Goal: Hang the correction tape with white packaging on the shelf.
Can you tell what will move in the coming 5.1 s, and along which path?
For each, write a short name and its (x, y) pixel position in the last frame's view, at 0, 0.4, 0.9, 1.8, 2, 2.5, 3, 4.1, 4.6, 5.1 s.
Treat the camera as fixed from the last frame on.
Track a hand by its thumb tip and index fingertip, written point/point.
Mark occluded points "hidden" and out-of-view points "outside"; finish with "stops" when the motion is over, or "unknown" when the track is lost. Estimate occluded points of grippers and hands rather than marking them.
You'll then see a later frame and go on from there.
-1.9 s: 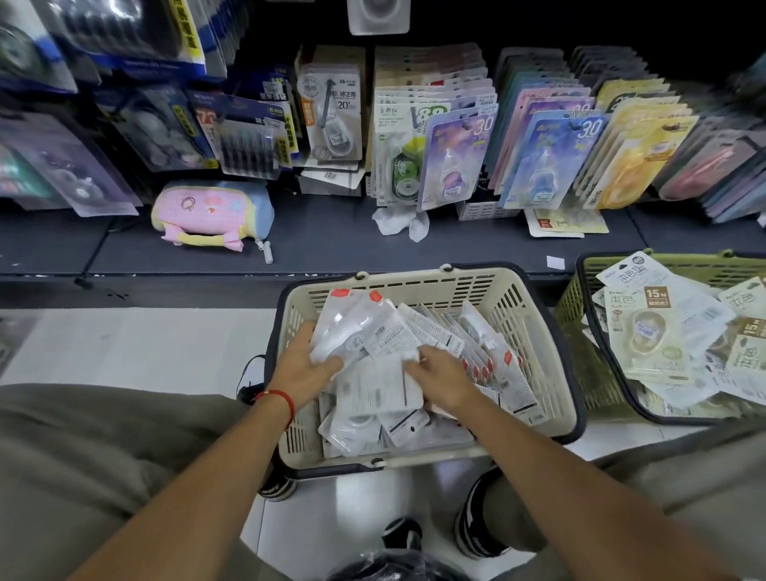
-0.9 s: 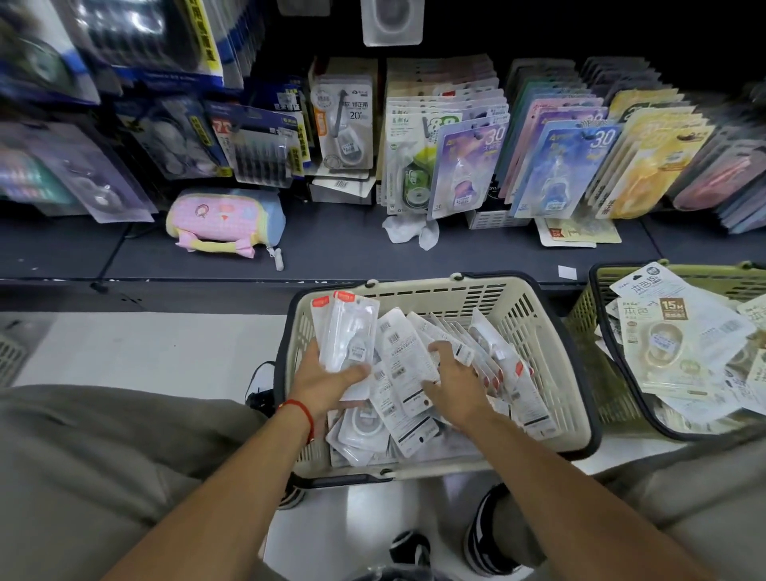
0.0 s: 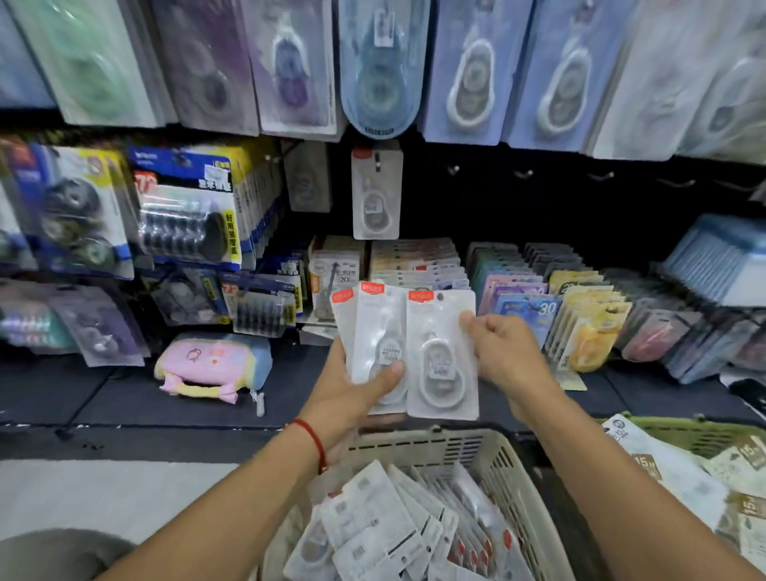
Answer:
white correction tape pack: (442, 355) (427, 300) (388, 224) (373, 219) (373, 200) (366, 178) hidden hidden hidden hidden
white correction tape pack: (382, 345) (367, 278) (306, 245) (285, 233) (287, 233) (331, 245) (380, 214) (375, 194) (367, 163) hidden
white correction tape pack: hidden hidden hidden hidden hidden hidden (315, 245) (306, 239) (354, 245) (388, 217)
white correction tape pack: (343, 320) (334, 253) (267, 229) (250, 228) (249, 229) (284, 235) (270, 235) (265, 229) (306, 230) (310, 250)
left hand: (409, 364)/(376, 326) (395, 316)/(369, 267) (339, 272)/(295, 234) (320, 266)/(274, 224) (323, 267)/(278, 226) (353, 255)/(324, 234) (335, 249)/(313, 233) (320, 252)/(298, 234) (362, 264)/(343, 234) (317, 257)/(307, 240)
right hand: (461, 308)/(464, 339) (450, 260)/(472, 290) (415, 184)/(413, 213) (401, 184)/(396, 210) (397, 168)/(395, 196) (354, 240)/(354, 264) (387, 218)/(393, 222) (380, 203)/(405, 214) (359, 252)/(363, 242) (392, 209)/(395, 206)

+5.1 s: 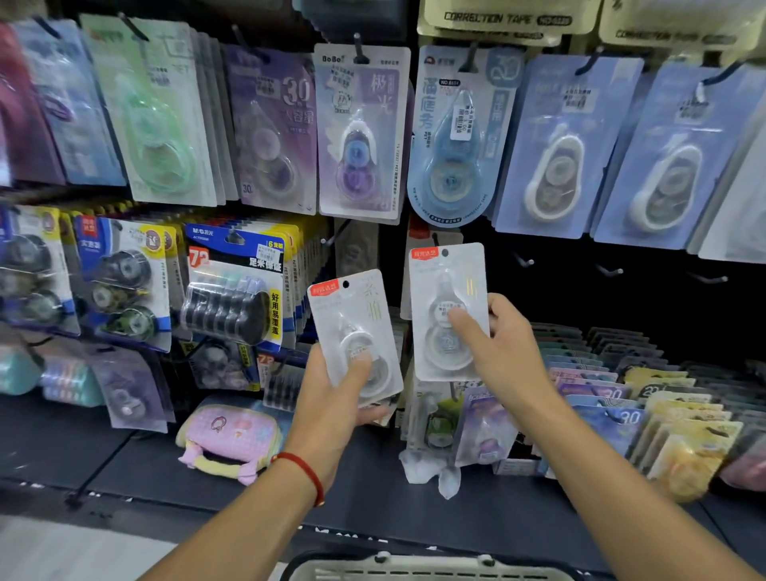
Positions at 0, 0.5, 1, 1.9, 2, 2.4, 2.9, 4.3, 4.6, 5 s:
white correction tape pack: (449, 311) (443, 299) (434, 256) hidden hidden hidden hidden hidden hidden hidden
white correction tape pack: (356, 338) (356, 333) (403, 334) (438, 313) (437, 304) (427, 273) stops
white correction tape pack: hidden hidden hidden hidden hidden hidden hidden outside outside (463, 570)
white correction tape pack: hidden hidden hidden hidden hidden hidden hidden outside outside (389, 574)
white correction tape pack: hidden hidden hidden hidden hidden hidden hidden outside outside (340, 561)
left hand: (364, 352)/(355, 331) (363, 359)/(349, 341) (399, 356)/(383, 331) (418, 351)/(405, 315) (409, 365)/(396, 324) (369, 536)/(381, 511) outside outside outside outside/(395, 561)
right hand: (454, 305)/(457, 300) (458, 322)/(461, 313) (430, 318)/(412, 326) (449, 333)/(457, 314) (443, 324)/(454, 307) (462, 366)/(466, 357) outside outside outside/(544, 559) outside

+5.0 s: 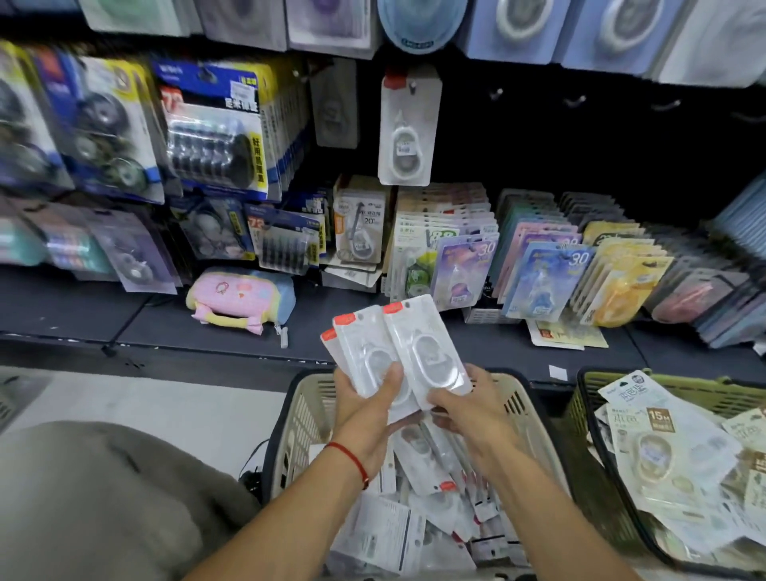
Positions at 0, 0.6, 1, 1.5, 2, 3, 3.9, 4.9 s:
white correction tape pack: (427, 350) (456, 167) (418, 149) (406, 134) (406, 118) hidden hidden hidden
white correction tape pack: (372, 359) (373, 194) (324, 180) (333, 179) (368, 197) (409, 137) hidden hidden
white correction tape pack: hidden hidden hidden hidden hidden (345, 186) (419, 163) (405, 150)
white correction tape pack: (334, 350) (330, 145) (274, 139) (280, 134) (321, 153) (288, 146) (318, 169) (399, 179)
left hand: (405, 370)/(377, 354) (400, 218)/(374, 183) (354, 194)/(327, 169) (366, 191)/(332, 166) (392, 225)/(354, 183) (345, 184)/(317, 161) (339, 196)/(321, 175) (403, 211)/(393, 183)
right hand: (429, 395)/(440, 369) (457, 183)/(459, 169) (424, 163)/(429, 150) (413, 166)/(436, 157) (373, 190)/(390, 183) (423, 163)/(441, 159) (423, 142)/(429, 140) (410, 202)/(405, 197)

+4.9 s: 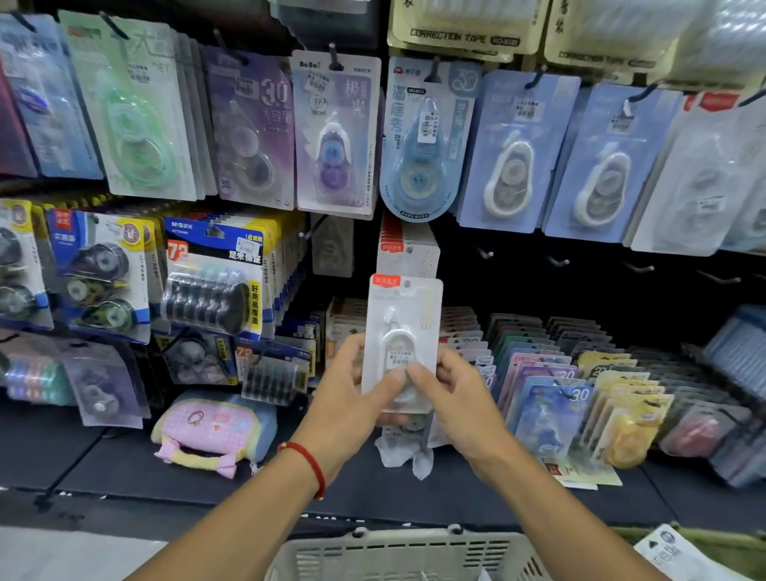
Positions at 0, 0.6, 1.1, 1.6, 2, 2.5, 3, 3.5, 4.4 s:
white correction tape pack: (401, 344) (473, 313) (467, 292) (450, 276) stops
left hand: (403, 369)/(393, 339) (406, 362)/(420, 318) (414, 360)/(428, 314) (376, 541)/(401, 532) outside outside outside outside outside
right hand: (411, 358)/(404, 351) (501, 319)/(494, 310) (489, 300)/(491, 298) (522, 504)/(508, 504) outside outside outside outside outside/(522, 575)

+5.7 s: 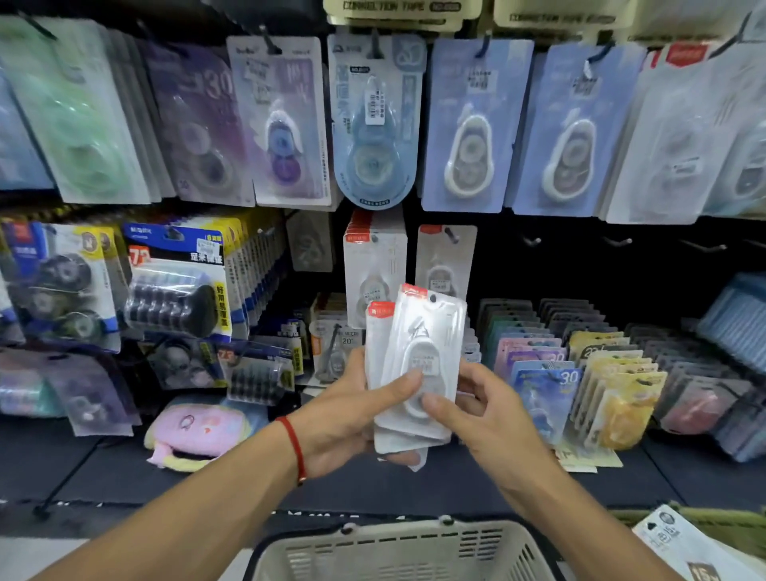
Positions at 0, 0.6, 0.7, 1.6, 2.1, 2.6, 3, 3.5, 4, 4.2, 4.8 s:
white correction tape pack: (420, 362) (457, 294) (456, 297) (447, 264) hidden hidden hidden hidden hidden hidden hidden
white correction tape pack: (378, 359) (369, 324) (361, 319) (393, 330) (448, 295) (447, 264) (447, 264) hidden hidden hidden hidden
white correction tape pack: hidden hidden hidden (347, 316) (369, 330) (384, 335) (411, 338) (461, 301) (450, 274) (450, 274) hidden
white correction tape pack: hidden hidden hidden hidden (326, 309) (336, 314) (355, 325) (369, 337) (378, 338) (391, 338) (455, 299)
left hand: (427, 384)/(406, 347) (376, 367)/(351, 313) (374, 361)/(342, 309) (394, 363)/(364, 322) (372, 353)/(359, 320) (379, 362)/(362, 325) (395, 366)/(373, 324) (376, 368)/(366, 328) (378, 371)/(374, 333) (390, 368)/(384, 337) (397, 402)/(408, 348)
right hand: (421, 395)/(432, 362) (465, 324)/(464, 305) (469, 317)/(468, 297) (400, 365)/(403, 348) (469, 318)/(465, 298) (461, 343)/(466, 340) (417, 362)/(420, 348) (473, 310)/(470, 304) (464, 338)/(466, 328) (407, 359)/(405, 355) (468, 315)/(462, 310)

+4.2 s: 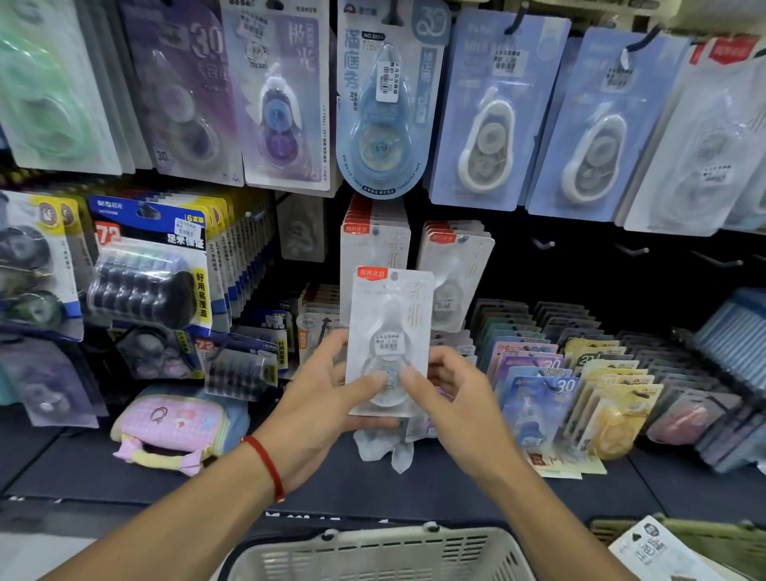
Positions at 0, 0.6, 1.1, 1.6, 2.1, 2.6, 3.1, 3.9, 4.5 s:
white correction tape pack: (389, 341) (459, 302) (454, 278) (445, 243) (436, 242) (436, 242) hidden hidden hidden
left hand: (387, 375)/(382, 340) (393, 412)/(407, 354) (362, 363)/(385, 306) (363, 360)/(387, 288) (350, 368)/(377, 327) outside outside outside outside
right hand: (406, 366)/(403, 361) (473, 320)/(467, 314) (459, 345)/(481, 301) (426, 315)/(427, 263) (443, 313)/(437, 281) outside outside outside outside

